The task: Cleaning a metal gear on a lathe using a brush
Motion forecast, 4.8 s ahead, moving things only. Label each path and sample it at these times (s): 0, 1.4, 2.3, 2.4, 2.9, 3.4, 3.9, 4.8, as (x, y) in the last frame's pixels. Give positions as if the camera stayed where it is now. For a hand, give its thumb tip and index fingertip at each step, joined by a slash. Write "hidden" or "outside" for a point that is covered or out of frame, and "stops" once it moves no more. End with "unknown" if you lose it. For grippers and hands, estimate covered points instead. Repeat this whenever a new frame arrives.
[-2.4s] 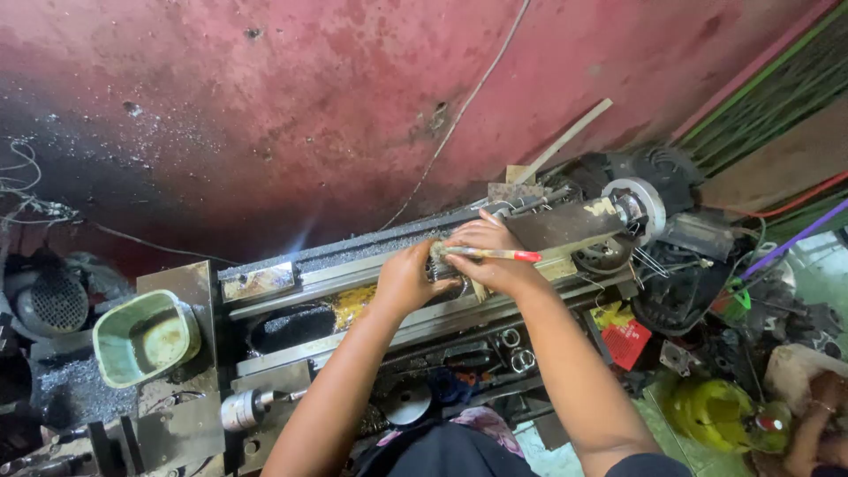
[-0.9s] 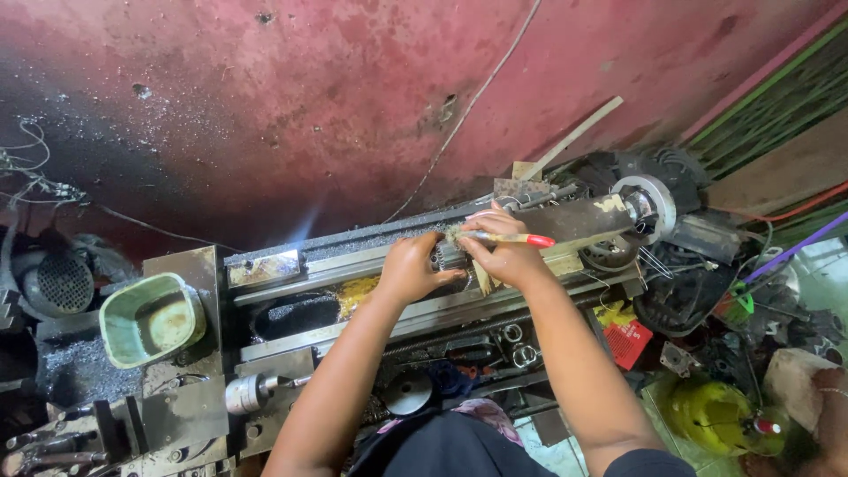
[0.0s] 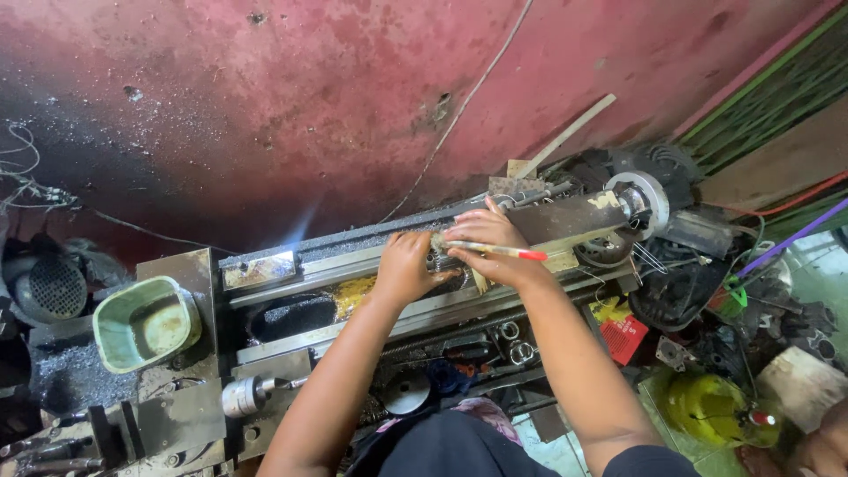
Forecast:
wooden brush with red tip: (488, 249) (488, 250) (495, 240) (502, 239) (493, 241) (492, 250) (486, 250) (504, 236)
right hand: (446, 253)/(447, 241) (449, 253)/(446, 244) (457, 238)/(462, 235) (458, 236)/(459, 234) (454, 240)/(455, 234) (450, 247)/(450, 242) (448, 253)/(448, 246) (468, 228)/(473, 235)

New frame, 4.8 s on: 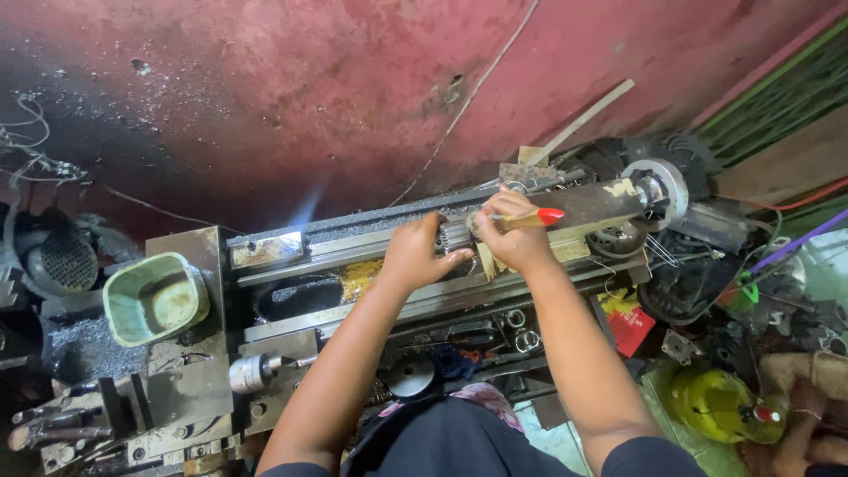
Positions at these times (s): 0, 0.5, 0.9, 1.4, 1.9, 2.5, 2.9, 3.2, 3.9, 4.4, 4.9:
wooden brush with red tip: (514, 221) (504, 220) (498, 228) (509, 223) (506, 216) (503, 211) (501, 197) (497, 202) (509, 215) stops
right hand: (477, 213)/(483, 220) (465, 220)/(466, 219) (455, 234)/(455, 229) (463, 224)/(464, 220) (464, 216)/(465, 211) (454, 220)/(455, 214) (463, 210)/(465, 209) (457, 217)/(460, 213) (466, 217)/(478, 217) stops

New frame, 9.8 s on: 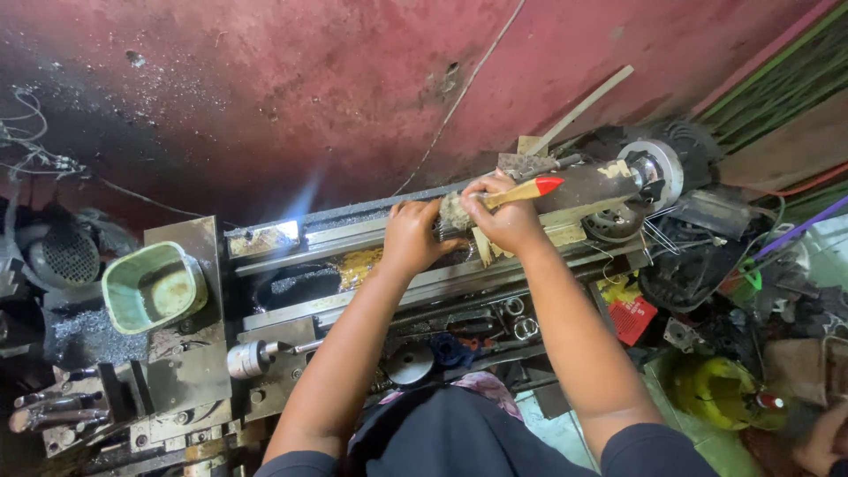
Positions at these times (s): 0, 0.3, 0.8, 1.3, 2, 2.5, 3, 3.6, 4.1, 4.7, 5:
wooden brush with red tip: (502, 199) (501, 198) (493, 202) (497, 201) (496, 196) (500, 188) (498, 188) (491, 184) (487, 190) (488, 191) (493, 184)

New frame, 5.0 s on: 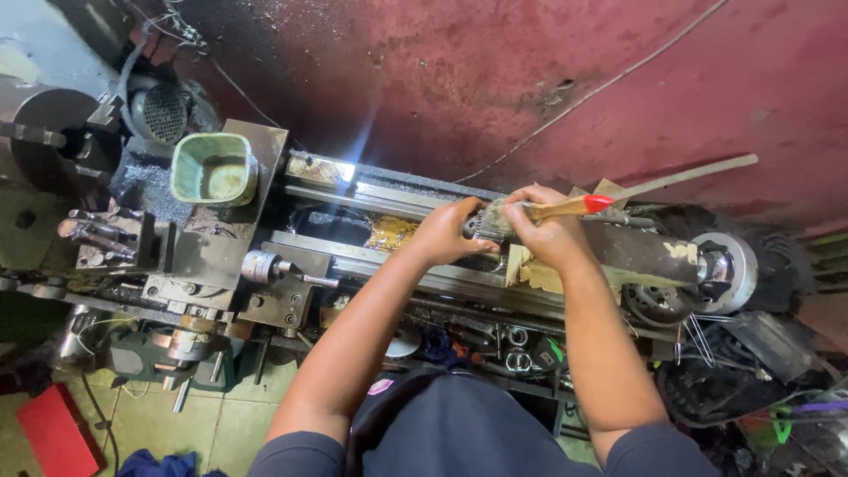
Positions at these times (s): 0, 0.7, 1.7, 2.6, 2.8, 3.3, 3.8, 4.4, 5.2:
wooden brush with red tip: (547, 209) (540, 211) (543, 212) (535, 225) (539, 224) (536, 219) (548, 211) (557, 197) (532, 202)
left hand: (497, 249)/(490, 209) (491, 246)/(489, 205) (488, 251)/(487, 209) (476, 231)/(487, 205) (476, 220)/(489, 202) (491, 240)/(486, 214) (493, 235)/(482, 217) (493, 246)/(488, 212) (492, 235)/(474, 224)
right hand: (509, 208)/(508, 204) (504, 218)/(503, 217) (503, 214)/(506, 212) (495, 230)/(500, 230) (502, 230)/(511, 235) (499, 219)/(500, 218) (513, 211)/(512, 212) (516, 201)/(518, 203) (490, 207)/(491, 200)

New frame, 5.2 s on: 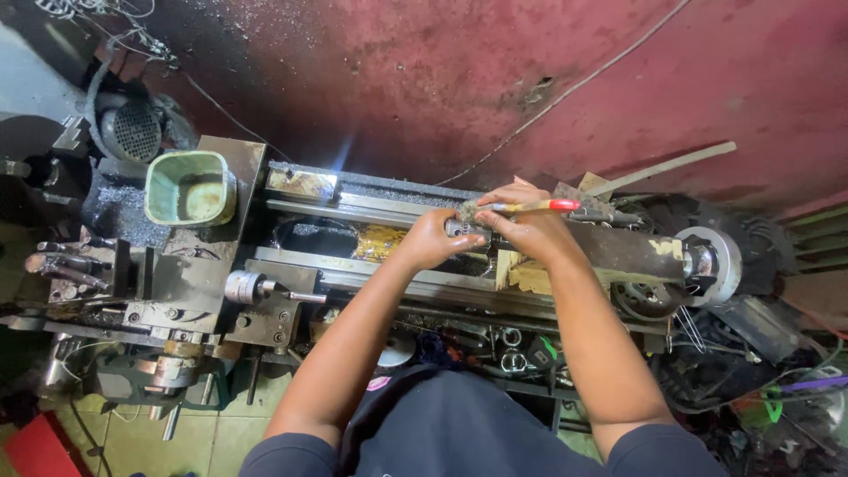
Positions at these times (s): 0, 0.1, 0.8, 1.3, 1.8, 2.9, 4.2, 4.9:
right hand: (477, 214)/(478, 206) (479, 211)/(481, 209) (495, 203)/(499, 207) (482, 212)/(486, 210) (483, 212)/(483, 210) (481, 216)/(481, 213) (490, 218)/(490, 215) (493, 214)/(494, 218)

